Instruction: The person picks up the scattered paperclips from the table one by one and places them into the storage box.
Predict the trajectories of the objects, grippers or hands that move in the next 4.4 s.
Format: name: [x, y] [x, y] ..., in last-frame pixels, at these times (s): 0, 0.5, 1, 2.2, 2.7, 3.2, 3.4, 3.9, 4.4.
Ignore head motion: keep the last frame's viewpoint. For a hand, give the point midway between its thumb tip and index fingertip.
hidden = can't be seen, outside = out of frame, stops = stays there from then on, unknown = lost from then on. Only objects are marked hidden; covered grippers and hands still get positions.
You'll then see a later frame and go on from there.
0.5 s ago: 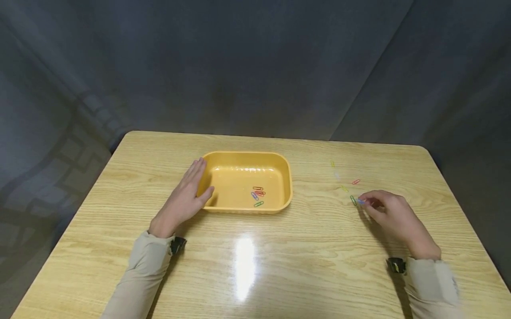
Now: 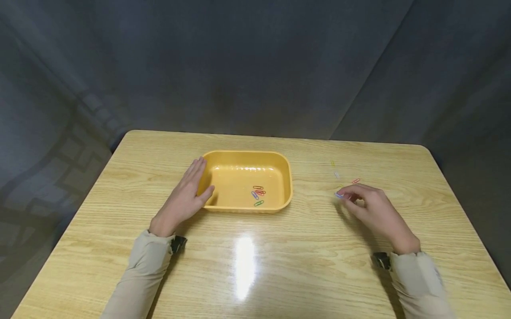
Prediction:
blue paperclip: [339, 195] [317, 186] [298, 182] [270, 186] [265, 190] [263, 193] [263, 194] [265, 197] [265, 197]
right hand: [344, 200] [321, 190] [303, 184] [272, 188] [269, 192] [266, 195] [266, 196] [267, 192] [279, 185]

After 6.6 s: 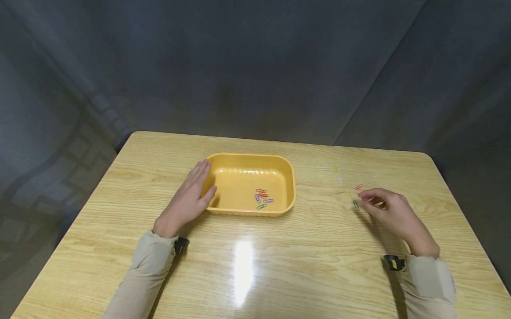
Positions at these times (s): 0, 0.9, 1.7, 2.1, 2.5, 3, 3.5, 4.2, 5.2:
green paperclip: [355, 205] [355, 205] [355, 206] [355, 209] [355, 209] [350, 205] [330, 198] [308, 184] [278, 176]
right hand: [364, 201] [361, 211] [361, 213] [359, 213] [360, 213] [355, 208] [336, 202] [312, 186] [282, 179]

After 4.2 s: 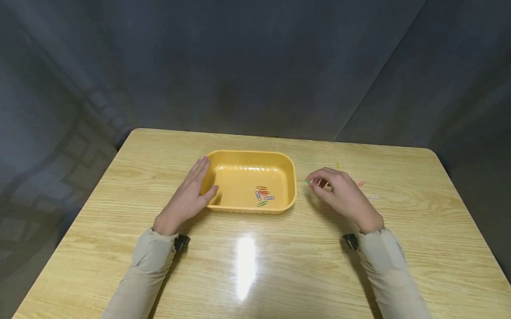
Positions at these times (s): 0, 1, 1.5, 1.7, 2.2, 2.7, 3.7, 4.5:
green paperclip: [309, 182] [279, 173] [267, 177] [264, 178] [261, 179] stops
right hand: [313, 184] [283, 177] [270, 180] [267, 181] [264, 181] [261, 182] [262, 179] [275, 173]

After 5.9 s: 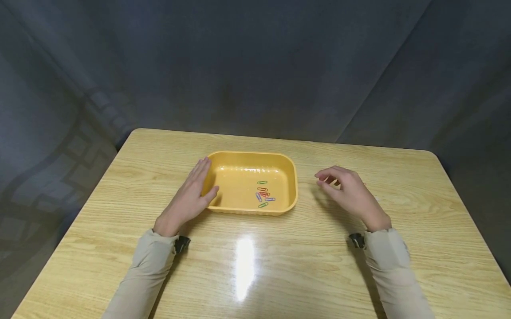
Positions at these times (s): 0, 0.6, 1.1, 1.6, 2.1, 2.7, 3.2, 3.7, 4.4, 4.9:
yellow paperclip: [350, 192] [350, 192] [350, 192] [350, 192] [350, 192] [348, 192] [342, 191] [334, 189] [314, 180] [296, 174]
right hand: [321, 181] [342, 187] [351, 190] [355, 194] [355, 196] [355, 197] [349, 196] [340, 193] [318, 183] [300, 177]

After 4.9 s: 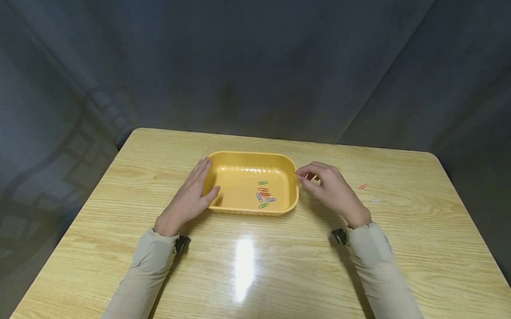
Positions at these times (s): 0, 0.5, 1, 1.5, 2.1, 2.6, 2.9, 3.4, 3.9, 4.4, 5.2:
yellow paperclip: [297, 175] [281, 175] [271, 178] [264, 181] [262, 184] stops
right hand: [301, 178] [285, 179] [275, 182] [268, 183] [266, 184] [266, 184] [266, 184] [267, 183] [275, 180] [288, 179] [324, 183]

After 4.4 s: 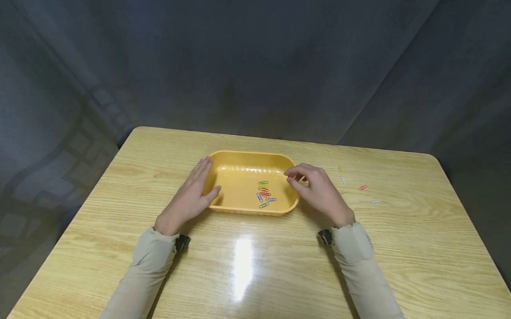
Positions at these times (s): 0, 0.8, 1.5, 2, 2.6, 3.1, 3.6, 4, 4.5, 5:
right hand: [290, 179] [325, 184] [360, 189] [372, 192] [380, 199] [380, 205] [381, 210] [381, 210] [382, 208] [384, 205]

